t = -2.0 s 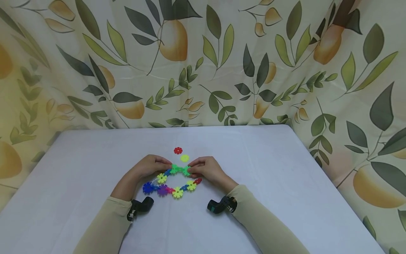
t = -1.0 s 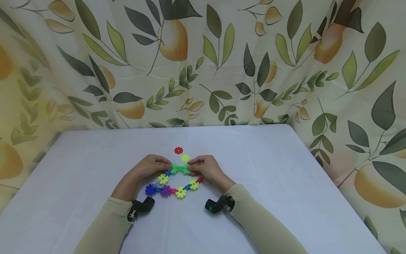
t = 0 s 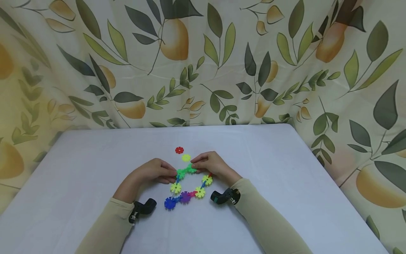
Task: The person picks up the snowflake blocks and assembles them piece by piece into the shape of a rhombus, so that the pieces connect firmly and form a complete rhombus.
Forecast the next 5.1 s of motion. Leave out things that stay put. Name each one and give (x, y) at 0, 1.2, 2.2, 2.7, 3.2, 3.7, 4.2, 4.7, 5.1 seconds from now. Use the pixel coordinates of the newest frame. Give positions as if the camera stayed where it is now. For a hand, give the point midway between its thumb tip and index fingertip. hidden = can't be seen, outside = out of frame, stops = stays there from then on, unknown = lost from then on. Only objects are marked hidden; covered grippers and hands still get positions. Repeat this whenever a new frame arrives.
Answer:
multicolored snowflake block chain: (187, 186) (182, 191) stops
yellow snowflake block: (187, 158) (187, 158) (186, 157) (189, 159) (190, 163) (188, 165) (187, 166) stops
right hand: (199, 164) (189, 168) (193, 156) (195, 158) (197, 161) (195, 162) (194, 163) stops

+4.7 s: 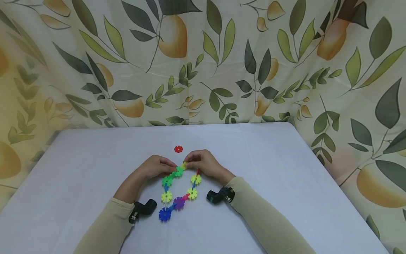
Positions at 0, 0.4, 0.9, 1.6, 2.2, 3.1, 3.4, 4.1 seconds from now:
multicolored snowflake block chain: (180, 191) (178, 191) (177, 191) (175, 192) (169, 188) stops
yellow snowflake block: (183, 166) (183, 166) (182, 167) (181, 166) (170, 164) stops
left hand: (184, 169) (183, 169) (183, 169) (181, 169) (171, 167) stops
right hand: (192, 164) (191, 164) (190, 165) (191, 163) (192, 146) (186, 149) (187, 152) (191, 151)

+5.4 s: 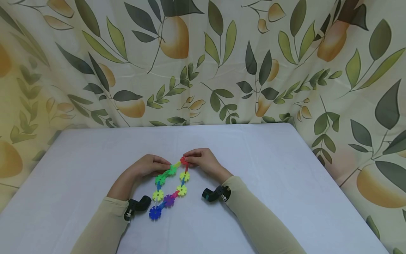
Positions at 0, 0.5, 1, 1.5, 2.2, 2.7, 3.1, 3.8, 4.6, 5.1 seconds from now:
multicolored snowflake block chain: (170, 188) (170, 188) (171, 189) (171, 188) (171, 188) (173, 187) (186, 185) (192, 184) stops
left hand: (179, 167) (181, 167) (182, 166) (182, 166) (182, 165) (182, 164) (186, 165) (191, 157) stops
right hand: (192, 157) (190, 158) (190, 158) (189, 159) (197, 169) (195, 174) (204, 165) (204, 163) (203, 166) (203, 166)

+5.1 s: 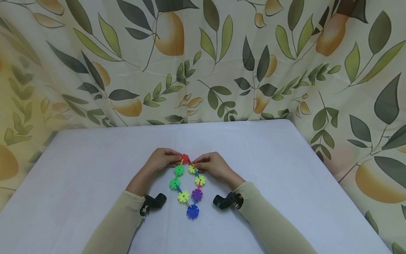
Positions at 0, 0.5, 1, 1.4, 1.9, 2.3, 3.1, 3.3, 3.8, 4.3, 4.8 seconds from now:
multicolored snowflake block chain: (188, 186) (189, 186) (189, 186) (189, 186) (189, 186) (189, 186) (191, 186) (191, 185) (194, 175) (194, 171) (193, 169)
yellow snowflake block: (182, 162) (183, 161) (183, 162) (184, 163) (184, 162) (185, 163) (184, 163) (185, 162) (191, 154) (190, 151) (190, 150)
red snowflake block: (185, 159) (185, 156) (185, 157) (186, 158) (186, 157) (186, 158) (186, 159) (187, 157) (194, 149) (192, 147) (192, 145)
right hand: (201, 165) (200, 165) (200, 165) (200, 165) (199, 165) (200, 164) (200, 164) (201, 163) (207, 156) (209, 156) (212, 162)

